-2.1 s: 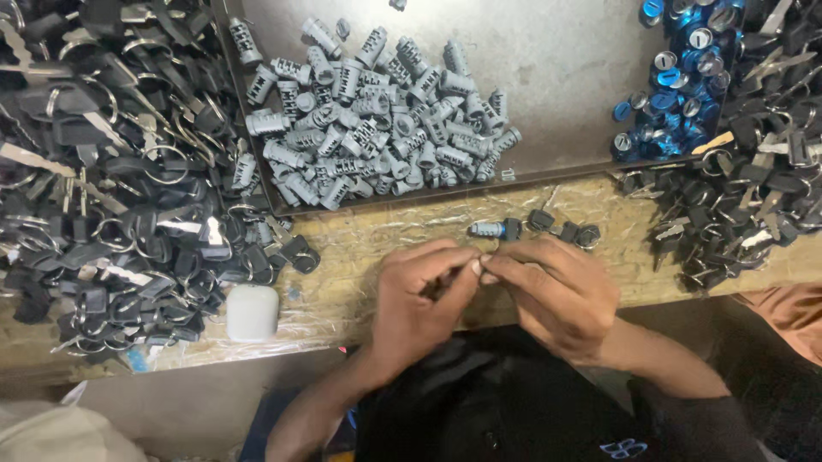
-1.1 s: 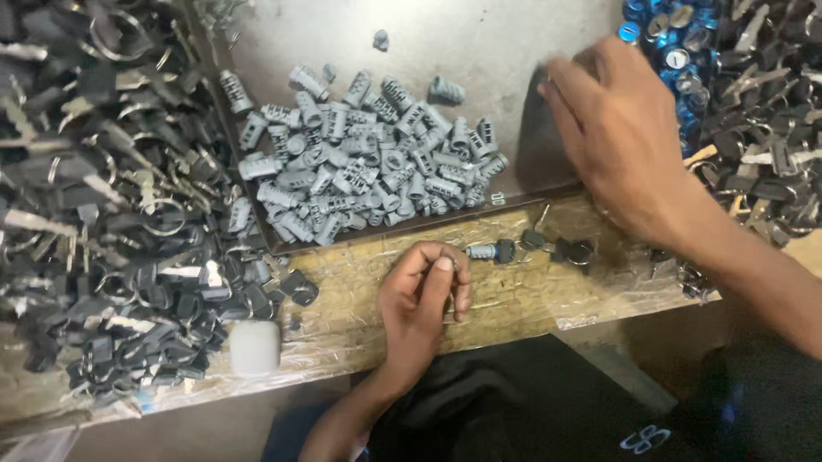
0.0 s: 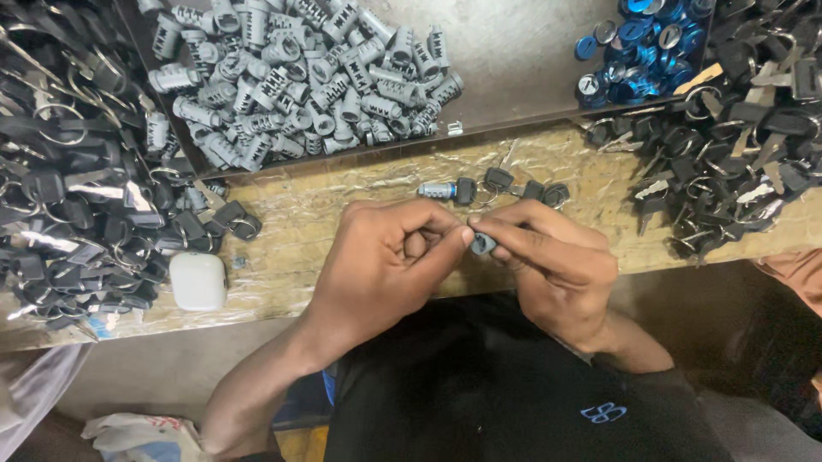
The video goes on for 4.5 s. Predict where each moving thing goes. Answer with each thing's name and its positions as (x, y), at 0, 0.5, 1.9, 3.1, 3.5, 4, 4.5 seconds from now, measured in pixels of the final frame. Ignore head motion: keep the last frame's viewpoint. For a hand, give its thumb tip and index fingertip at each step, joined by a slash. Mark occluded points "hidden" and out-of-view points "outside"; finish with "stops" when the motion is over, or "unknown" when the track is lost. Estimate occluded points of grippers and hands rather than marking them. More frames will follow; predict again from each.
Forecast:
black keys on a ring with a blue-capped lock cylinder: (465, 190) (465, 190) (465, 190) (539, 176) (441, 235) (443, 265) (447, 250)
grey slotted lock cylinder: (482, 243) (481, 250) (436, 222) (427, 248) (417, 255) (410, 260) (423, 279)
blue metal lock cap: hidden hidden hidden (429, 244) (420, 252) (416, 257) (427, 277)
left hand: (466, 238)/(462, 245) (465, 242)/(456, 246) (441, 229)/(438, 222) (419, 247)/(442, 241) (419, 252)/(431, 247) (415, 267)/(424, 250) (416, 269)/(422, 252)
right hand: (513, 243)/(482, 219) (526, 249)/(488, 223) (528, 100)/(529, 85) (558, 176)/(560, 138) (486, 262)/(526, 215) (460, 294)/(463, 262) (469, 278)/(470, 248)

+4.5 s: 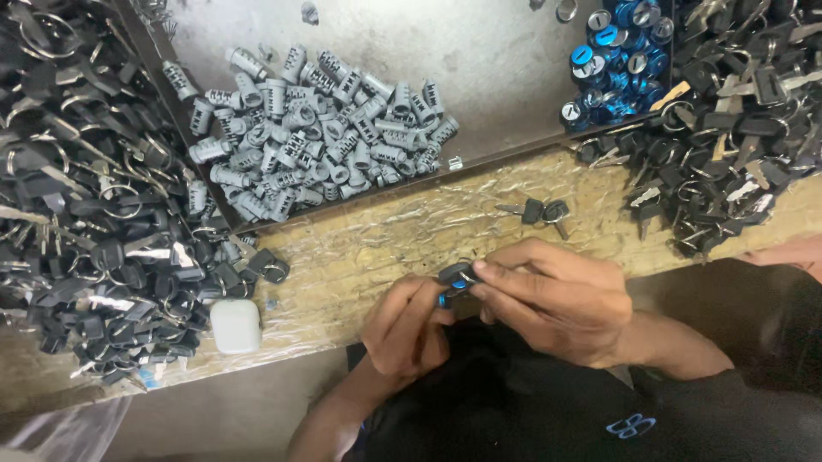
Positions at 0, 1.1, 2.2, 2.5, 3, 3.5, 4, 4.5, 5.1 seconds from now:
left hand: (432, 294)/(435, 277) (468, 248)/(464, 259) (426, 251)/(434, 251) (459, 270)/(462, 272) (456, 258)/(453, 259) (472, 256)/(468, 259) (464, 250)/(464, 256) (466, 261)/(479, 259) (461, 271)/(468, 266)
right hand: (483, 298)/(480, 270) outside (484, 185)/(483, 180) (495, 271)/(487, 272) (476, 242)/(473, 230) outside outside (480, 260)/(492, 262) (504, 275)/(480, 256)

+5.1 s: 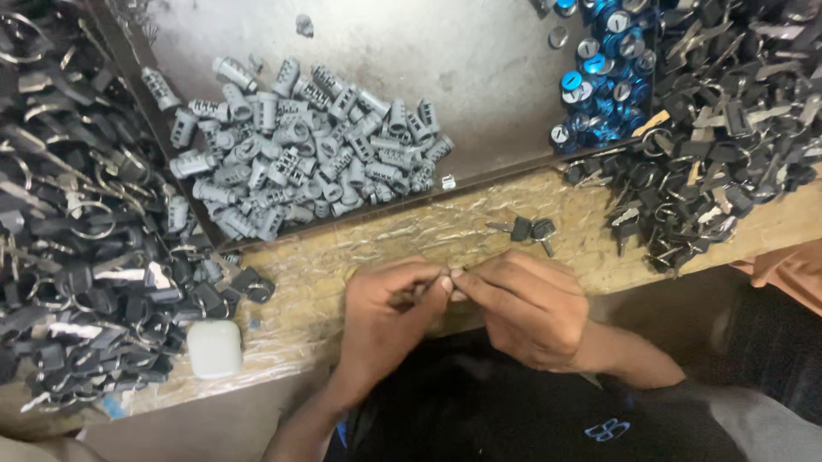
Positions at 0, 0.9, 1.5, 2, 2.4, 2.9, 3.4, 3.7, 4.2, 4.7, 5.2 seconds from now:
grey slotted lock cylinder: (541, 5) (483, 275) (489, 286) (478, 280) (469, 278) (471, 287) (460, 299) (457, 293) (435, 271) (438, 272) (442, 272)
left hand: (448, 286)/(455, 280) (450, 277)/(462, 297) (450, 285)/(455, 303) (457, 277)/(469, 277) (456, 275)/(463, 273) (450, 282)/(457, 288) (448, 293)/(438, 301) (453, 289)/(446, 278) (428, 282)/(431, 275) (445, 283)/(436, 282) (449, 279)/(439, 272)
right hand: (491, 290)/(469, 272) (493, 283)/(500, 257) (496, 291)/(492, 263) (479, 284)/(494, 261) (474, 289)/(488, 266) (496, 287)/(479, 267) (470, 296)/(468, 280) (463, 288)/(476, 266) (575, 54)/(587, 45) (549, 120)/(549, 105) (488, 254)/(485, 237)

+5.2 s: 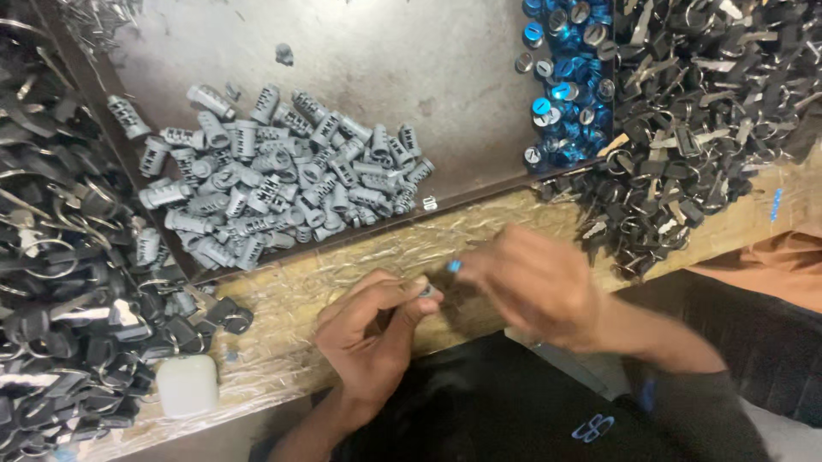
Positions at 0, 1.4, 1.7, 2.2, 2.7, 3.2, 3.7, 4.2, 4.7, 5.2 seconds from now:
pair of black-headed keys on a ring: hidden (465, 300) (438, 322) (450, 285) (462, 248) stops
grey slotted lock cylinder: (425, 293) (420, 302) (405, 326) (430, 291) (426, 264) stops
blue metal lock cap: (455, 266) (424, 299) (409, 324) (433, 290) (441, 261) stops
left hand: (429, 297)/(420, 290) (421, 309)/(423, 296) (406, 324)/(408, 304) (433, 300)/(438, 282) (441, 288)/(430, 271) (413, 264)/(409, 261) (425, 273)/(437, 267) (416, 286)/(422, 279) (414, 283)/(420, 289) (436, 297)/(439, 297)
right hand: (467, 270)/(463, 255) (475, 289)/(469, 281) (439, 325)/(442, 317) (446, 291)/(448, 282) outside (487, 45)/(491, 33) (459, 284)/(454, 272) (469, 88)/(453, 78) (457, 204)/(452, 199) (459, 298)/(456, 291)

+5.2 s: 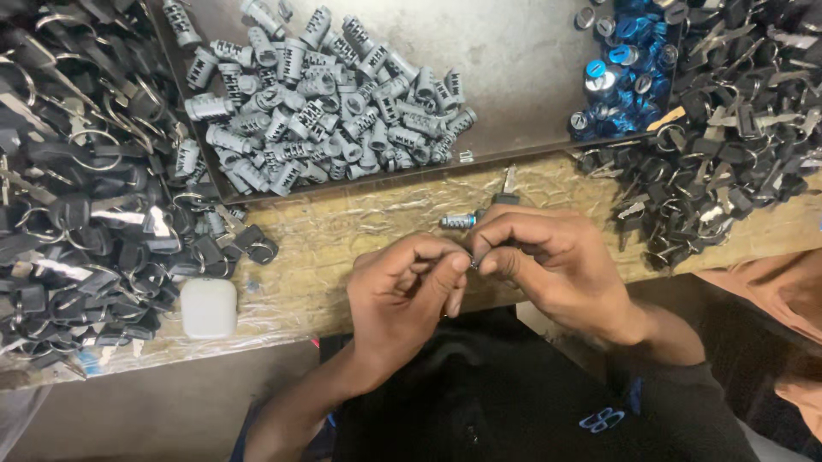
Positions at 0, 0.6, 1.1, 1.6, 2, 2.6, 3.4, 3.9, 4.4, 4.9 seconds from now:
grey slotted lock cylinder: hidden hidden hidden hidden hidden hidden (498, 131) (488, 259) (480, 271) (478, 278)
left hand: (461, 260)/(465, 261) (465, 256)/(463, 255) (457, 253)/(457, 251) (456, 248)/(457, 250) (446, 259)/(457, 247) (451, 253)/(463, 246) (451, 242)/(459, 249) (466, 255)/(471, 267) (467, 270)/(458, 275) (466, 279)/(457, 285)
right hand: (484, 265)/(481, 258) (483, 253)/(486, 239) outside (532, 9)/outside (460, 267)/(476, 265) (488, 272)/(472, 247) (513, 144)/(482, 113) (509, 255)/(490, 239) (505, 262)/(487, 252) (503, 267)/(483, 259)

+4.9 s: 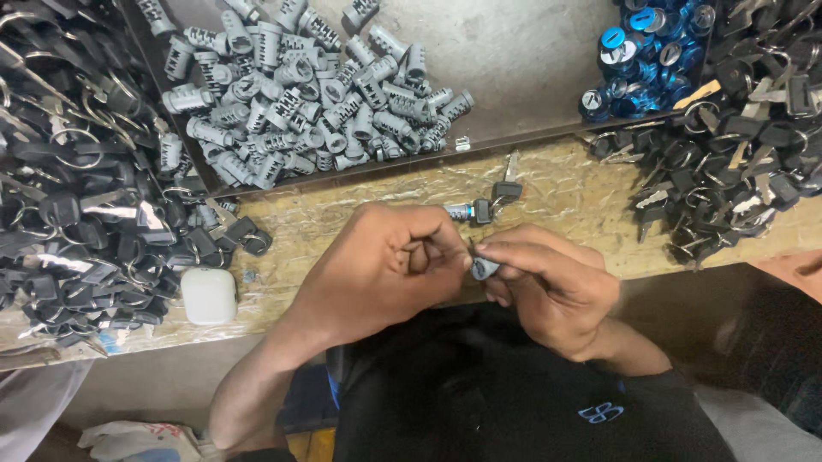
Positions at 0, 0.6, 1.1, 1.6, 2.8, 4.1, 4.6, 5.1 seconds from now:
pair of black-headed keys on a ring: (496, 200) (496, 200) (496, 200) (496, 200) (485, 225) (482, 257) hidden hidden
grey slotted lock cylinder: (457, 212) (457, 212) (457, 212) (457, 212) (457, 212) (487, 236) hidden hidden
grey slotted lock cylinder: (483, 267) (462, 271) (444, 243) (446, 245) (386, 261) hidden hidden hidden
blue metal lock cap: (471, 210) (471, 210) (471, 210) (471, 210) (471, 210) (487, 240) hidden hidden
blue metal lock cap: hidden hidden hidden (569, 15) (390, 256) hidden hidden hidden
left hand: (467, 270)/(457, 276) (474, 278)/(456, 255) (437, 241)/(440, 235) (439, 247)/(443, 237) (397, 254)/(400, 246) (468, 279)/(463, 282) (453, 243)/(451, 254) (460, 239)/(475, 230)
right hand: (510, 255)/(487, 248) (470, 264)/(468, 240) (627, 2)/outside (577, 29)/outside (501, 240)/(475, 206) (488, 289)/(495, 280) unknown

